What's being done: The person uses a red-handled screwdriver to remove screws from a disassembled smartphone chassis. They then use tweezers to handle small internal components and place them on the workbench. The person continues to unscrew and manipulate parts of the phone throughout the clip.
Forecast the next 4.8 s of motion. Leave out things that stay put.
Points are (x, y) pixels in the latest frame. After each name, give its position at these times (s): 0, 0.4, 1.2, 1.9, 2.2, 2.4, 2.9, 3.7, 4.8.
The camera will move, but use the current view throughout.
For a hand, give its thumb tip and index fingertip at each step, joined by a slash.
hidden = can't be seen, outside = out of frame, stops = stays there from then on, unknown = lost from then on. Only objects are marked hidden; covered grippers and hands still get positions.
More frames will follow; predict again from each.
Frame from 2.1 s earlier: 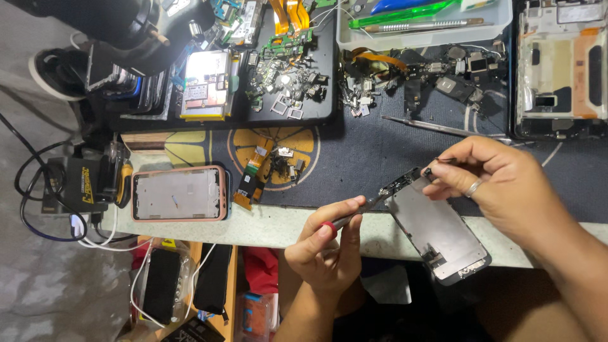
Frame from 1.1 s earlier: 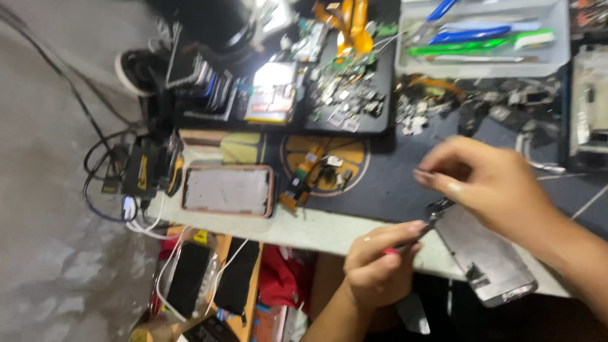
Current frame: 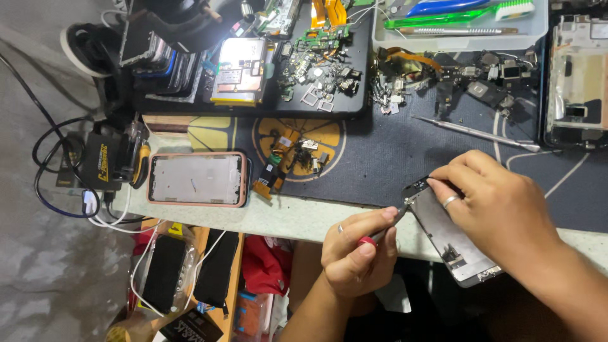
red-capped screwdriver: (383, 229) (382, 227) (384, 231) (382, 219) (379, 230) (380, 222) (381, 221) (379, 221) (373, 221)
phone screen assembly with metal backplate: (448, 233) (453, 230) (457, 236) (461, 224) (465, 225) (468, 218) stops
left hand: (394, 226)/(367, 240) (391, 225)/(365, 240) (395, 227)/(364, 245) (390, 221)/(355, 227) (384, 231)/(357, 232) (387, 225)/(357, 232) (393, 224)/(361, 230) (390, 224)/(360, 228) (382, 224)/(351, 228)
right hand: (434, 187)/(436, 178) (440, 181)/(441, 172) (399, 146)/(394, 92) (466, 266)/(465, 231) (491, 262)/(471, 236) (483, 271)/(478, 237) (484, 275)/(480, 233) stops

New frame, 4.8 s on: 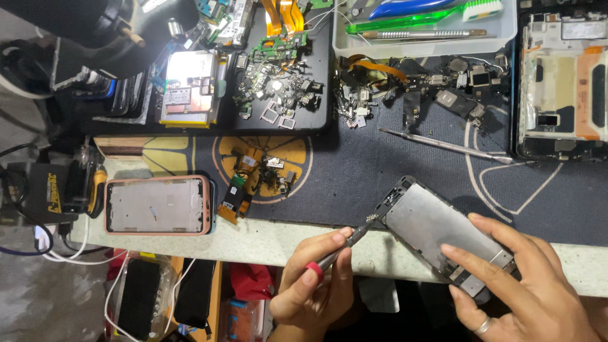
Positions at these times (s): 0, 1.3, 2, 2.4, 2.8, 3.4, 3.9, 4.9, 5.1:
red-capped screwdriver: (335, 253) (331, 244) (333, 251) (331, 251) (321, 249) (309, 238) (307, 238) (367, 206) (358, 199)
phone screen assembly with metal backplate: (441, 236) (450, 244) (459, 241) (460, 240) (459, 246) (561, 313) (430, 227) (446, 218) (444, 215)
left hand: (347, 252)/(309, 266) (338, 245)/(299, 258) (340, 251)/(301, 262) (341, 250)/(301, 262) (329, 250)/(286, 260) (316, 243)/(269, 243) (312, 242)/(269, 245) (370, 207)/(348, 204) (363, 199)/(342, 195)
right hand: (459, 293)/(452, 249) (459, 286)/(502, 235) (463, 280)/(538, 237) (465, 278)/(534, 237) (471, 298)/(509, 263) outside/(544, 300) (415, 254)/(416, 209) (431, 250)/(424, 206) (429, 251)/(424, 205)

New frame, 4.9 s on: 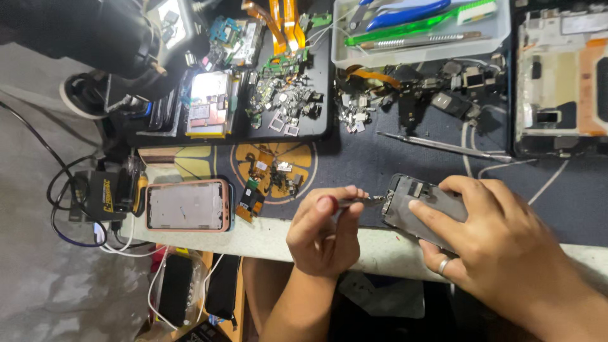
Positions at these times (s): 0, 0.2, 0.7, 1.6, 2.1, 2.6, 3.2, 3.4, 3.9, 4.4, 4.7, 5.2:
red-capped screwdriver: (346, 201) (340, 195) (348, 193) (358, 194) (357, 192) (358, 192) (360, 197) (361, 197) (360, 194) (364, 193) (360, 194) (357, 204)
left hand: (354, 203)/(322, 198) (349, 196)/(318, 191) (356, 194)/(328, 186) (362, 194)/(345, 190) (371, 190)/(347, 185) (369, 193)/(345, 184) (374, 199)/(347, 189) (374, 198)/(347, 191) (376, 195)/(349, 189) (371, 193)/(350, 187) (377, 198)/(349, 189) (368, 204)/(344, 197)

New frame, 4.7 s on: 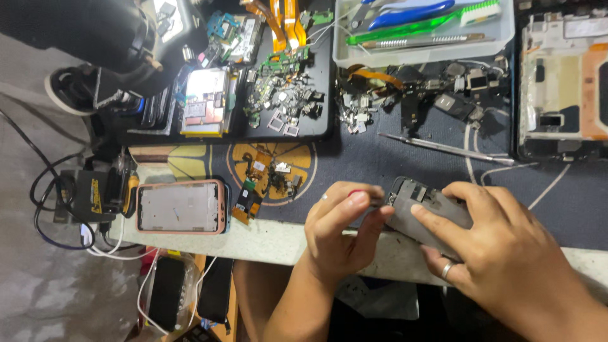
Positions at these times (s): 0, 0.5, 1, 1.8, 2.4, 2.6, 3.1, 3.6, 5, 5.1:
red-capped screwdriver: (368, 199) (365, 210) (367, 210) (370, 211) (342, 209) (330, 207) (382, 220) (338, 201) (300, 119) (313, 127)
phone screen assembly with metal backplate: (435, 218) (433, 215) (432, 216) (433, 217) (436, 216) (436, 220) (445, 214) (438, 211) (432, 196) (433, 200)
left hand: (384, 203)/(358, 195) (375, 209)/(353, 203) (378, 209)/(357, 203) (379, 213)/(365, 208) (365, 210)/(318, 208) (350, 208)/(299, 214) (400, 226)/(351, 215) (351, 204)/(306, 208) (314, 128)/(256, 110) (328, 133)/(272, 110)
right hand: (431, 256)/(419, 209) (427, 252)/(419, 207) (427, 251)/(419, 208) (428, 253)/(418, 208) (430, 252)/(420, 208) (429, 255)/(427, 208) (443, 238)/(439, 210) (444, 247)/(459, 184) (459, 216)/(448, 187) (458, 218)/(446, 189)

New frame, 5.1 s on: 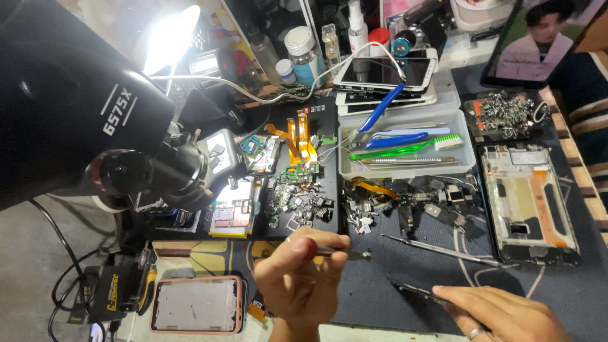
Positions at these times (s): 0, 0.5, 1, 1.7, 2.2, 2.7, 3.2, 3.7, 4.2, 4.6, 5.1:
red-capped screwdriver: (329, 251) (384, 291) (387, 290) (390, 290) (395, 289) (401, 281) (397, 274) (397, 278) (343, 259) (344, 245) (380, 268)
left hand: (340, 252)/(300, 241) (400, 292)/(376, 283) (396, 286)/(378, 283) (402, 292)/(385, 281) (414, 293)/(398, 283) (410, 286)/(401, 276) (413, 283)/(395, 267) (413, 285)/(392, 269) (358, 260)/(313, 257) (357, 248)/(317, 239) (387, 266)/(372, 254)
right hand: (458, 314)/(442, 286) (458, 311)/(446, 284) (460, 312)/(446, 284) (459, 312)/(444, 283) (456, 312)/(442, 283) (457, 311)/(443, 283) (456, 312)/(443, 283) (459, 312)/(444, 283) (451, 320)/(437, 288) (437, 317)/(429, 290) (474, 265)/(465, 244)

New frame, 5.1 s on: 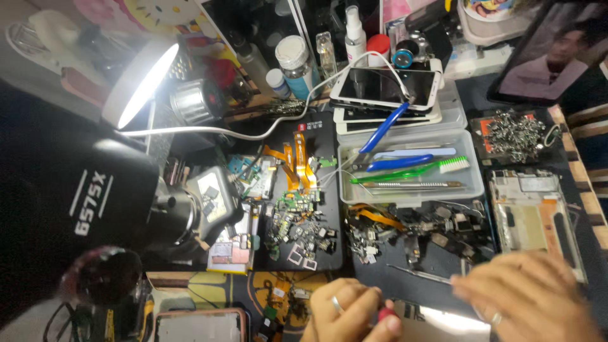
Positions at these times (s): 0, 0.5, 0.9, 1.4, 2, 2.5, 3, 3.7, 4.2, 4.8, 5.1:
red-capped screwdriver: (387, 314) hidden hidden hidden hidden hidden hidden (393, 310) (413, 323) (389, 301) (399, 320)
blue-handled flush cutters: (377, 153) (377, 153) (373, 148) (378, 164) (381, 153) (390, 150) (394, 161) stops
green toothbrush: (411, 173) (411, 173) (390, 166) (411, 186) stops
silver ribbed craft knife: (414, 185) (403, 181) (393, 170) (406, 191) hidden hidden hidden hidden hidden hidden hidden
metal tweezers: hidden hidden hidden hidden hidden hidden hidden (434, 310) (464, 319) (441, 324) (449, 305)
left hand: (393, 310)/(380, 300) (382, 299)/(377, 291) (377, 303)/(377, 294) (381, 298)/(376, 298) (388, 297)/(372, 291) (389, 295)/(373, 292) (389, 293)/(373, 291) (411, 308)/(390, 312) (422, 323)/(393, 318) (407, 309)/(367, 293) (411, 321)/(375, 315)
right hand: (474, 300)/(466, 279) (422, 192)/(423, 177) (417, 164)/(417, 156) (439, 157)/(417, 156) (418, 145)/(421, 128) (433, 133)/(426, 121) (437, 167)/(427, 159) (436, 317)/(423, 292) (438, 324)/(433, 295) (427, 324)/(429, 305) (430, 305)/(420, 285)

